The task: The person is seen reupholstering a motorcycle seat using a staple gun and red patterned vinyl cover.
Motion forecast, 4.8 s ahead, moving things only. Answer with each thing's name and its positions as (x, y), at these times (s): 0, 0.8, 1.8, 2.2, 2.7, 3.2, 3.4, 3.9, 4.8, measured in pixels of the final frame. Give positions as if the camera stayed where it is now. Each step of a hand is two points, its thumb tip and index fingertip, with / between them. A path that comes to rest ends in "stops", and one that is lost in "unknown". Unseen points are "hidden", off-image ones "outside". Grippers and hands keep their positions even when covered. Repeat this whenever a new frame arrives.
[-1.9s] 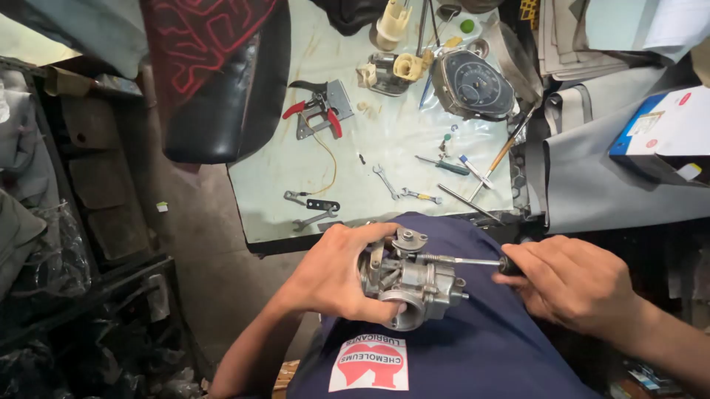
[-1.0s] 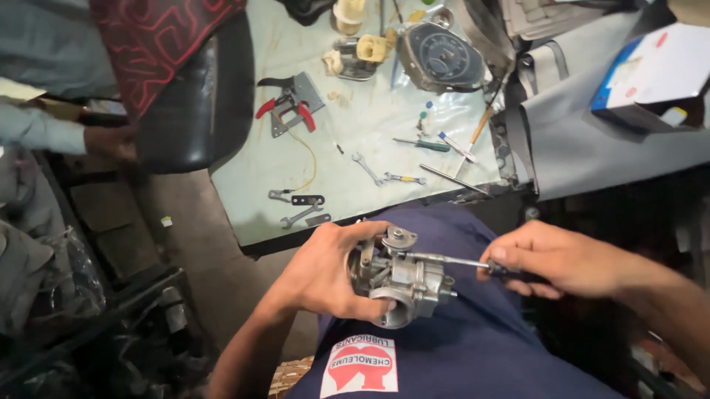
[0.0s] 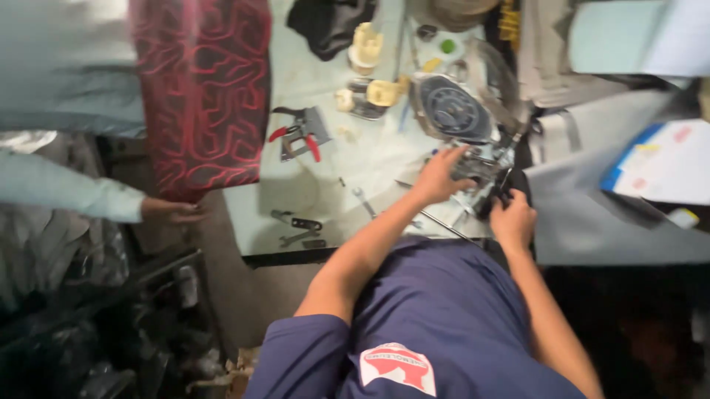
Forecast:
metal carburetor: (475, 168) (325, 227) stops
metal staple gun: (302, 130) (332, 169) (324, 180) (333, 199) (333, 199) (333, 199) (333, 199) (327, 227) (289, 175)
red-handled pliers: (296, 135) (331, 161) (338, 187) (374, 182) (374, 182) (368, 205) (396, 229) (292, 200) (292, 200)
black metal plate with holes: (305, 224) (324, 261) (339, 222) (333, 230) (333, 230) (332, 247) (263, 247) stops
steel open-end wrench: (297, 237) hidden hidden (340, 235) hidden hidden hidden hidden hidden
small flat metal strip: (314, 244) (314, 244) (314, 244) (253, 246) (285, 237) (327, 245) (253, 242) stops
left hand: (473, 186)/(466, 145) (323, 230)/(292, 220) (345, 228)/(328, 199) (270, 243)/(261, 220) (288, 235)/(293, 234) (330, 252)/(338, 246) (312, 271)/(313, 264) (171, 301)/(173, 289) (42, 250)/(47, 237)
right hand: (494, 198)/(510, 190) (338, 197)/(326, 162) (357, 228)/(333, 204) (351, 228)/(355, 219) (338, 239)/(344, 227) (343, 223)/(352, 220) (356, 212)/(379, 225) (316, 210)/(336, 220) (319, 219)/(315, 214)

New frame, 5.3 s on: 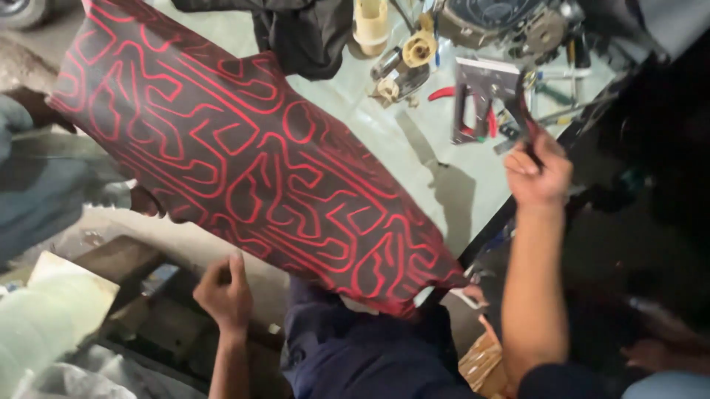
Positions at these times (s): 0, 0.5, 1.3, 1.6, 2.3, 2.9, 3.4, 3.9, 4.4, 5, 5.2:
metal staple gun: (488, 94) (424, 200) (432, 179) stops
red patterned vinyl seat cover: (261, 166) (261, 166) (256, 154) (256, 168) (259, 163) (285, 168) (273, 164) (217, 140) (220, 142) (257, 131) (259, 137)
fuel pump with cream plastic cap: (404, 69) (404, 69) (394, 26) (391, 44) stops
left hand: (239, 253)/(238, 257) (126, 205)/(118, 187) (142, 109)/(76, 57) (109, 57)/(83, 48) (110, 48)/(131, 53) (131, 32)/(92, 17) (76, 41)/(82, 69) (106, 275)/(130, 283) (116, 297)/(157, 291) (167, 277)/(179, 289) (134, 167)/(151, 172)
right hand: (548, 136)/(531, 127) (421, 222)/(427, 213) (360, 33)/(406, 47) (387, 135)/(418, 131) (393, 275)/(389, 264) (385, 261)/(395, 277) (374, 201)/(395, 234) (197, 0)/outside (150, 216)/(164, 162) (275, 121)/(286, 123) (281, 116)/(286, 114)

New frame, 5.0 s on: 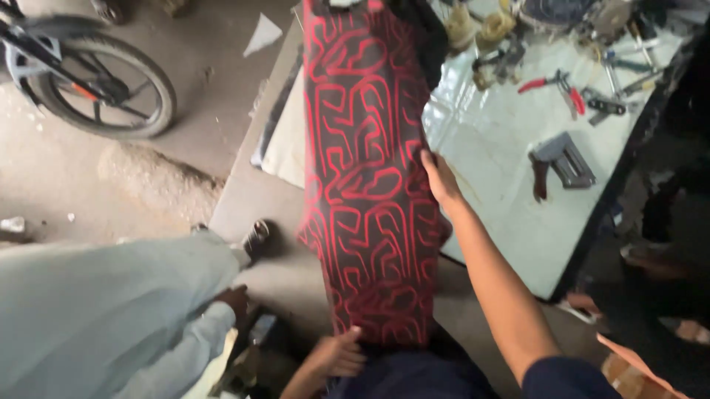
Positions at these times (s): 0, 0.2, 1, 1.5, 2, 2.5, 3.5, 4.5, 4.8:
metal staple gun: (561, 163) (561, 163) (561, 163) (561, 163) (561, 163) (561, 163) (561, 163) (554, 175) (558, 212)
red patterned vinyl seat cover: (372, 177) (371, 179) (370, 180) (369, 182) (373, 183) (362, 212) outside (348, 53) (411, 25)
black motorcycle seat: hidden hidden hidden hidden hidden hidden outside (302, 317) (373, 276)
left hand: (349, 325)/(355, 336) (302, 231)/(307, 235) (306, 171)/(311, 174) (307, 184)/(314, 185) (310, 183)/(304, 188) (356, 332)/(361, 311) outside/(369, 294) (316, 130)/(403, 37) (164, 101)/outside
right hand: (423, 151)/(418, 154) (423, 146)/(414, 147) (425, 133)/(413, 145) (422, 131)/(414, 143) (431, 130)/(427, 143) (376, 333)/(367, 311) (454, 377)/(403, 269) (551, 203)/(580, 191) (538, 217)/(558, 218)

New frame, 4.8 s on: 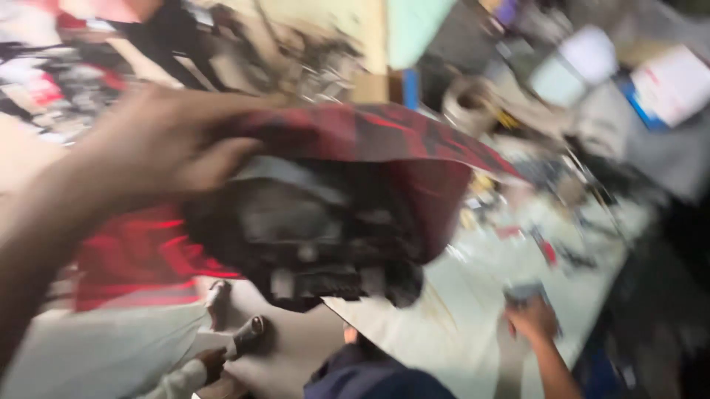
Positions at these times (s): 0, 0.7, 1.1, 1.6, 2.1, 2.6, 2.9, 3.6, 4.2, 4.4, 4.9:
metal staple gun: (529, 304) (433, 60) (462, 53) (516, 73) (418, 18) (413, 64) (602, 44) (505, 101) (448, 100) (482, 131) (492, 319)
red patterned vinyl seat cover: (322, 135) (203, 204) (225, 194) (238, 177) (244, 185) (235, 182) (234, 197) (224, 222) (234, 222) (230, 217) (210, 252)
black motorcycle seat: (311, 233) (327, 226) (325, 227) (338, 225) (347, 225) (354, 224) (351, 220) (343, 233) (343, 229) (352, 239) (347, 224)
left hand: (244, 151)/(270, 117) (306, 106)/(329, 77) (322, 108)/(346, 86) (317, 94)/(348, 59) (325, 108)/(359, 59) (317, 99)/(352, 49) (390, 83)/(381, 65) (405, 122)/(392, 96) (379, 117)/(390, 90) (380, 114)/(364, 88) (384, 132)/(349, 108)
right hand: (506, 304)/(525, 305) (416, 113)/(403, 73) (435, 96)/(451, 80) (542, 130)/(489, 77) (385, 66)/(391, 37) (462, 99)/(405, 55) (660, 112)/(615, 44) (530, 132)/(530, 99) (475, 123)/(504, 123) (512, 188)/(482, 114) (475, 321)/(483, 318)

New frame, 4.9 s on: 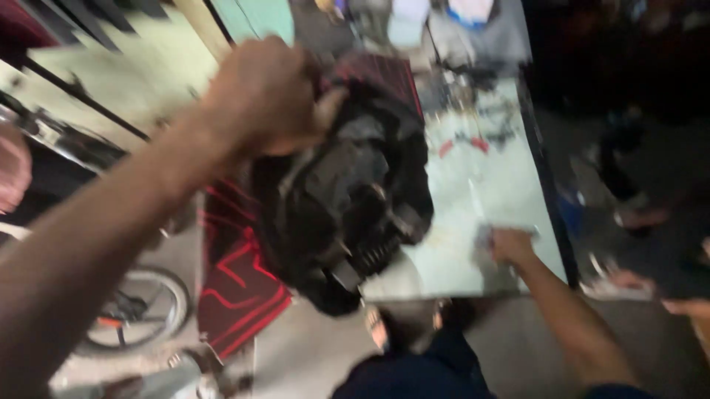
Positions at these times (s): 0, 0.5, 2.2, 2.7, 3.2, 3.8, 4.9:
metal staple gun: (501, 242) hidden (481, 224) stops
red patterned vinyl seat cover: (238, 272) (417, 244) (368, 280) (372, 273) (357, 276) (376, 265) (375, 265)
left hand: (338, 100)/(299, 96) (557, 320)/(528, 308) outside (437, 375)/(446, 368) (451, 356)/(477, 356) (463, 368)/outside (438, 337)/(396, 344)
right hand: (488, 250)/(493, 245) (544, 398)/(532, 372) (340, 179)/(361, 163) (339, 220)/(336, 188) (419, 296)/(415, 261) (473, 286)/(462, 279) (461, 310)/(453, 277)

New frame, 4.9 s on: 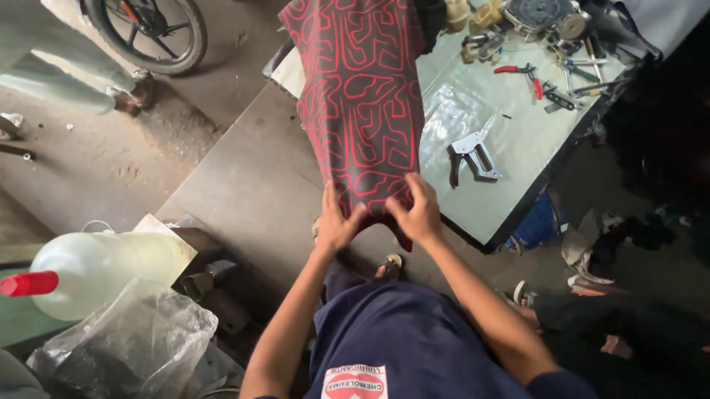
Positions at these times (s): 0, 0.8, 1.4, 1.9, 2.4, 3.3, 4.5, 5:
red patterned vinyl seat cover: (361, 111) (356, 118) outside outside outside outside outside outside
left hand: (357, 202)/(325, 183) (356, 201)/(360, 186) outside outside outside outside outside outside
right hand: (390, 201)/(408, 175) (386, 202)/(377, 188) outside outside outside outside (494, 17)/outside (443, 176)/(472, 163)

